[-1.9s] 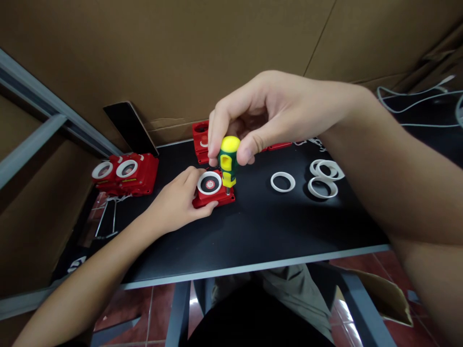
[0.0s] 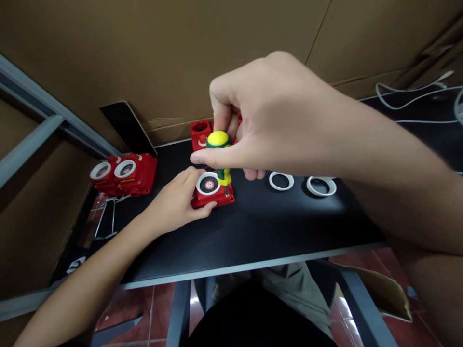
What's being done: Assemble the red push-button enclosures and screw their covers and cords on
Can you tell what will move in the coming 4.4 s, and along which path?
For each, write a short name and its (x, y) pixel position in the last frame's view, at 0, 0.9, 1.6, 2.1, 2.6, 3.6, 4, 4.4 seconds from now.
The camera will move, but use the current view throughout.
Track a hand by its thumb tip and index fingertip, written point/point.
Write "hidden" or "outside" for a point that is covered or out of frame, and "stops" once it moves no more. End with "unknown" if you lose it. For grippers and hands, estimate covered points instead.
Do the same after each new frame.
green and yellow screwdriver: (221, 162) (355, 102) (357, 93) (325, 124) (321, 128) (319, 117) (298, 125) (265, 158)
red push-button enclosure with white ring: (213, 190) (215, 196) (216, 193) (216, 194) (217, 194) (218, 194) (217, 194) (221, 201)
left hand: (213, 203)/(210, 178) (221, 216)/(216, 186) (221, 211)/(214, 186) (219, 212)/(214, 184) (218, 214)/(214, 186) (218, 214)/(215, 186) (217, 214)/(216, 185) (220, 221)/(221, 189)
right hand: (192, 162)/(228, 140) (364, 52)/(348, 92) (330, 103)/(330, 97) (312, 135)/(316, 134) (307, 139)/(315, 136) (292, 131)/(294, 125) (265, 137)/(266, 130) (242, 171)/(238, 161)

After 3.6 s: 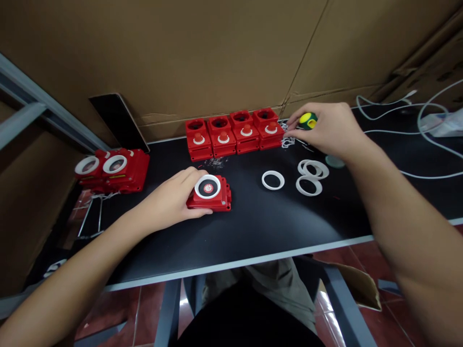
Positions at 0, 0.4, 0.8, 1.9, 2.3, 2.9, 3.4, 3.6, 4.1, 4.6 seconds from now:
green and yellow screwdriver: (307, 121) (289, 127) (259, 157) (254, 175) (254, 176) (251, 176) (248, 179) (260, 165) (249, 123) (243, 140)
red push-button enclosure with white ring: (211, 193) (211, 193) (214, 199) (216, 201) (215, 202) (216, 202) (216, 202) (216, 201) (210, 200) (210, 200)
left hand: (211, 212)/(209, 184) (210, 212)/(209, 183) (213, 219)/(214, 188) (212, 219)/(214, 190) (212, 219)/(214, 190) (213, 220)/(215, 190) (214, 220)/(215, 190) (213, 219)/(215, 189) (217, 221)/(205, 196) (217, 221)/(201, 196)
right hand: (283, 134)/(285, 128) (259, 138)/(260, 131) (236, 169)/(232, 160) (233, 187)/(232, 183) (230, 187)/(230, 181) (229, 189)/(230, 185) (228, 194)/(229, 189) (231, 181)/(237, 174) (203, 56)/(261, 118) (219, 96)/(250, 138)

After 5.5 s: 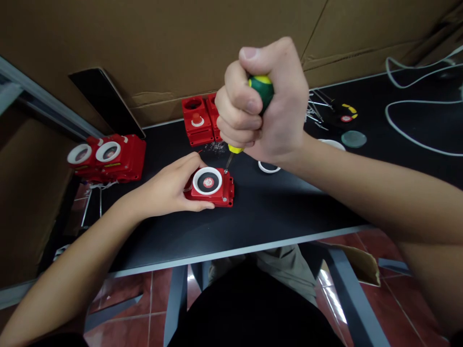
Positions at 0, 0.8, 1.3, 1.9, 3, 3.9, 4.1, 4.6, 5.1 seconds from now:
green and yellow screwdriver: (250, 114) (245, 130) (224, 131) (220, 126) (232, 131) (224, 127) (225, 129) (230, 126) (232, 125)
right hand: (224, 27)/(255, 103) (219, 80)/(246, 145) (158, 58)/(210, 135) (200, 127)/(200, 133) (260, 99)/(227, 111) (216, 119)/(229, 111) (195, 113)/(232, 103) (210, 71)/(263, 94) (286, 73)/(238, 103)

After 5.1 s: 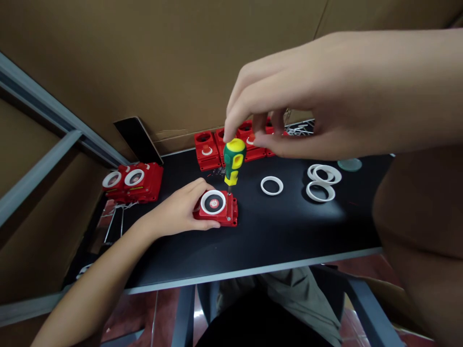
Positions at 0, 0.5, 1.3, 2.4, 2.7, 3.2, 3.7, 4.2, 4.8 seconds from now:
green and yellow screwdriver: (233, 163) (231, 163) (222, 167) (224, 165) (225, 163) (230, 166) (230, 165) (231, 162) (227, 163)
right hand: (265, 135)/(237, 148) (234, 153)/(233, 152) (240, 133)/(225, 152) (228, 153)/(216, 164) (217, 156)/(208, 153) (194, 165)/(227, 149) (255, 123)/(223, 137) (238, 142)/(214, 156) (222, 152)/(213, 157)

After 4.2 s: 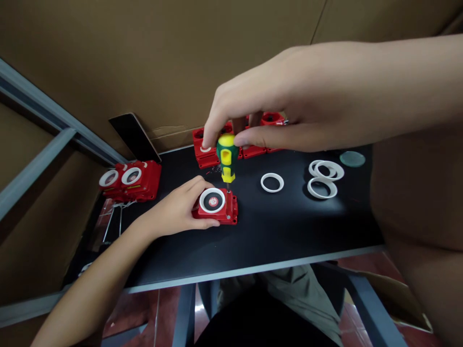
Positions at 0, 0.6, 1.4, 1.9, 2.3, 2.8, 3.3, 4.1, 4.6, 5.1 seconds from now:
right hand: (235, 138)/(210, 153) (219, 149)/(210, 154) (188, 140)/(223, 137) (246, 121)/(219, 135) (235, 139)/(212, 148) (232, 144)/(210, 155) (214, 150)/(200, 151) (185, 152)/(209, 146) unknown

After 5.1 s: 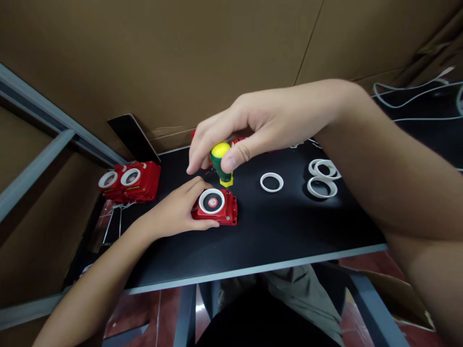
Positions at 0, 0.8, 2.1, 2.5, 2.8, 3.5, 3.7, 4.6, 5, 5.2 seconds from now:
green and yellow screwdriver: (224, 166) (222, 160) (228, 161) (226, 162) (231, 161) (264, 95) (255, 124) (233, 171) stops
right hand: (214, 174)/(191, 170) (199, 161)/(204, 139) (211, 181)/(239, 159) (204, 182)/(246, 151) (214, 182)/(246, 153) (242, 104)/(257, 100) (247, 125)/(252, 118) (295, 111)/(287, 120) (311, 130)/(301, 131) (294, 153)/(298, 150)

